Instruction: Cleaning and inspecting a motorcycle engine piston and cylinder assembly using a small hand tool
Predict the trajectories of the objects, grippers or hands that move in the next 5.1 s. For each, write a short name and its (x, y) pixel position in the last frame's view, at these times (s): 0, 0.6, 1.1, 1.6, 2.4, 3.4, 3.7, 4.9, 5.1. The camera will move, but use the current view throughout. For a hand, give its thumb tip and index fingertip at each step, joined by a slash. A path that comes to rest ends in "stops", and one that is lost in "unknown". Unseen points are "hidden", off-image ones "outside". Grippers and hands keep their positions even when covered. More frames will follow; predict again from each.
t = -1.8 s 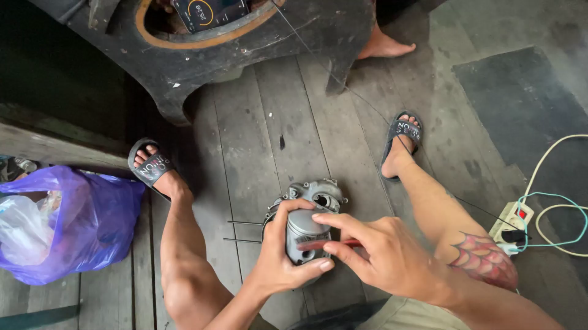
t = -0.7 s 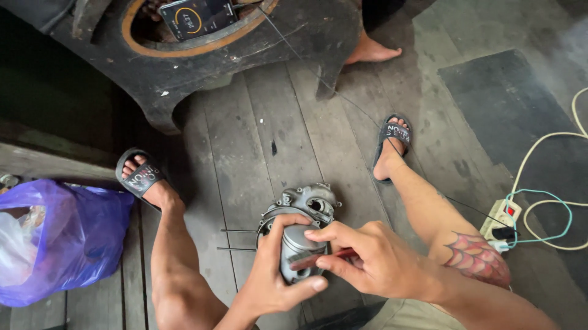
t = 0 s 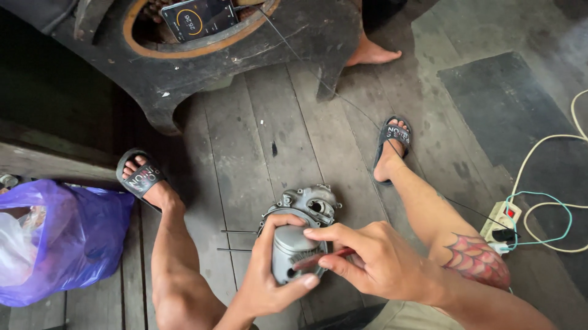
silver engine piston: (295, 254) (276, 266) (283, 270) (285, 259) (293, 254) (286, 255) (285, 264) (289, 252) (284, 270)
small red-handled brush: (326, 258) (317, 270) (316, 276) (318, 263) (326, 254) (327, 252) (323, 262) (319, 256) (323, 271)
left hand: (315, 275)/(302, 226) (290, 295)/(289, 238) (304, 297)/(297, 244) (304, 282)/(298, 234) (311, 274)/(303, 229) (304, 275)/(297, 226) (302, 289)/(301, 231) (308, 271)/(293, 218) (299, 300)/(301, 231)
right hand: (324, 261)/(311, 233) (318, 274)/(295, 247) (321, 280)/(300, 255) (320, 269)/(298, 242) (324, 258)/(309, 233) (320, 257)/(299, 232) (323, 267)/(300, 242) (317, 259)/(297, 229) (321, 274)/(300, 251)

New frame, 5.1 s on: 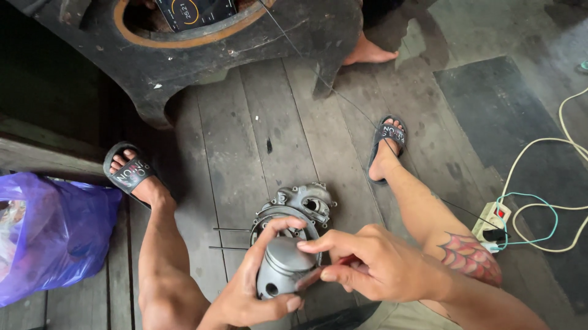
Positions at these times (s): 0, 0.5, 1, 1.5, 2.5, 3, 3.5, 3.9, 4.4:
silver engine piston: (287, 270) (294, 249) (278, 268) (290, 252) (285, 239) (286, 246) stops
small red-handled brush: (325, 270) (310, 265) (320, 270) (311, 262) (322, 256) (326, 266) (341, 238) (338, 234) (326, 261)
left hand: (302, 301)/(304, 229) (311, 271)/(282, 214) (295, 301)/(292, 218) (305, 275)/(274, 212) (305, 252)/(281, 214) (318, 264)/(287, 224) (320, 261)/(295, 217) stops
right hand: (323, 273)/(301, 250) (309, 269)/(301, 232) (321, 272)/(299, 247) (308, 266)/(294, 229) (319, 260)/(317, 253) (321, 269)/(322, 266) (333, 239)/(325, 242) (333, 232)/(343, 243) (322, 261)/(339, 265)

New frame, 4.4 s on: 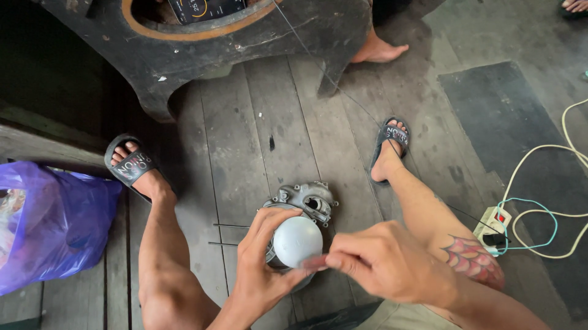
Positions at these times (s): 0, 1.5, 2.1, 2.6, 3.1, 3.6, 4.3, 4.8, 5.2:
silver engine piston: (297, 243) (293, 238) (251, 239) (264, 266) (298, 266) (348, 230) (261, 180) (262, 193) (250, 201)
small red-handled brush: (333, 260) (339, 236) (311, 210) (328, 297) (354, 276) (367, 226) (288, 170) (308, 165) (280, 195)
left hand: (328, 260)/(301, 215) (324, 260)/(289, 204) (286, 254)/(246, 205) (291, 282)/(274, 229) (335, 285)/(304, 236) (370, 260)/(350, 200) (296, 205)/(270, 154) (296, 213)/(270, 162) (274, 214)/(256, 176)
right hand: (329, 260)/(345, 264) (334, 235)/(356, 250) (309, 212)/(313, 194) (339, 312)/(328, 275) (364, 281)/(350, 267) (379, 232)/(369, 213) (296, 174)/(289, 166) (320, 164)/(310, 158) (287, 200)/(275, 188)

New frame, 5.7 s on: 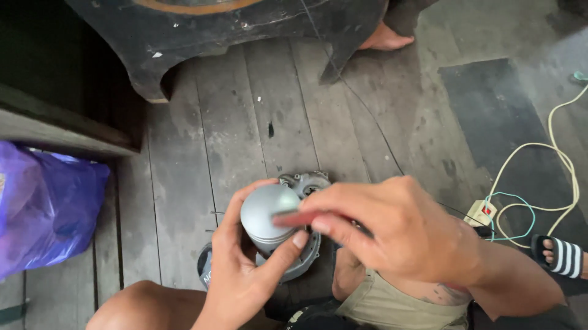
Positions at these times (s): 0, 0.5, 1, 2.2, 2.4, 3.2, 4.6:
silver engine piston: (272, 217) (270, 240) (270, 239) (269, 266) (286, 249) (295, 241) (292, 236)
small red-handled brush: (310, 218) (312, 225) (310, 237) (321, 256) (350, 239) (349, 251) (339, 254)
left hand: (305, 235)/(280, 189) (233, 214)/(279, 189) (247, 204)/(288, 193) (263, 243)/(282, 216) (329, 289)/(294, 205) (329, 268)/(314, 207) (322, 250)/(301, 203)
right hand: (317, 223)/(294, 212) (318, 230)/(306, 215) (310, 242)/(290, 236) (316, 264)/(318, 250) (341, 243)/(334, 214) (344, 260)/(323, 227) (342, 262)/(339, 254)

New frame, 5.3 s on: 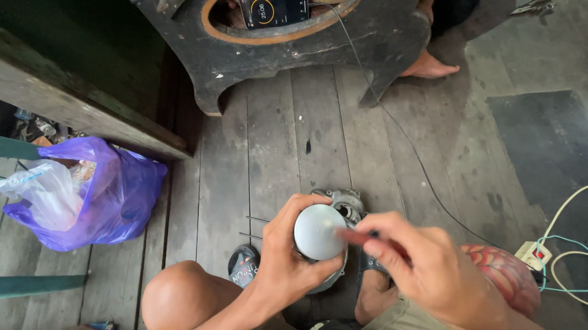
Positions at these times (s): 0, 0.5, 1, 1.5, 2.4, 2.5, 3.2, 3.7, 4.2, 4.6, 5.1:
silver engine piston: (320, 233) (320, 234) (320, 234) (321, 234) (320, 233) (319, 232) (318, 232) (319, 231) (319, 230) (320, 231) (330, 242)
small red-handled brush: (369, 240) (363, 264) (372, 234) (375, 234) (375, 240) (369, 252) (373, 241) (373, 238) (375, 235) (373, 235) (366, 246)
left hand: (343, 246)/(329, 205) (348, 249)/(327, 206) (341, 247)/(328, 206) (342, 249)/(330, 206) (342, 244)/(328, 206) (339, 246)/(329, 205) (341, 243)/(328, 205) (341, 243)/(328, 204) (340, 242)/(329, 205) (342, 245)/(330, 204) (354, 254)/(341, 223)
right hand: (370, 246)/(361, 232) (365, 267)/(363, 253) (376, 238)/(373, 229) (376, 240)/(373, 231) (375, 247)/(373, 238) (371, 258)/(367, 246) (374, 245)/(373, 236) (372, 242)/(372, 233) (374, 240)/(373, 231) (372, 239)/(372, 231) (371, 251)/(372, 240)

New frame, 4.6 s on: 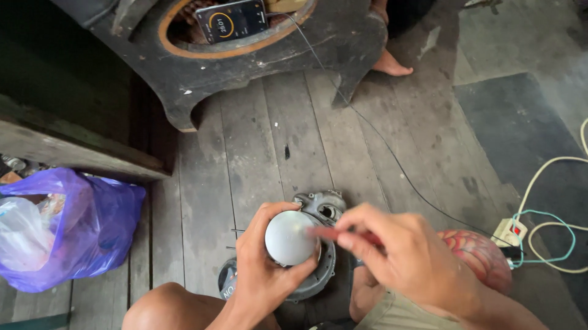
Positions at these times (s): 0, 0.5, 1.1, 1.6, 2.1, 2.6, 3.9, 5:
silver engine piston: (291, 238) (302, 248) (298, 255) (288, 253) (294, 261) (274, 252) (297, 242) (288, 238)
small red-handled brush: (343, 236) (337, 248) (334, 244) (331, 242) (319, 245) (319, 249) (348, 240) (341, 256)
left hand: (315, 249)/(298, 210) (327, 257)/(311, 227) (327, 259)/(306, 227) (324, 264)/(300, 227) (320, 268)/(302, 228) (310, 280)/(289, 230) (308, 255)/(304, 208) (299, 255)/(264, 213)
right hand: (341, 240)/(342, 232) (341, 252)/(342, 241) (342, 245)/(345, 236) (339, 245)/(337, 232) (330, 247)/(331, 240) (330, 253)/(338, 251) (346, 248)/(341, 234) (337, 257)/(319, 213)

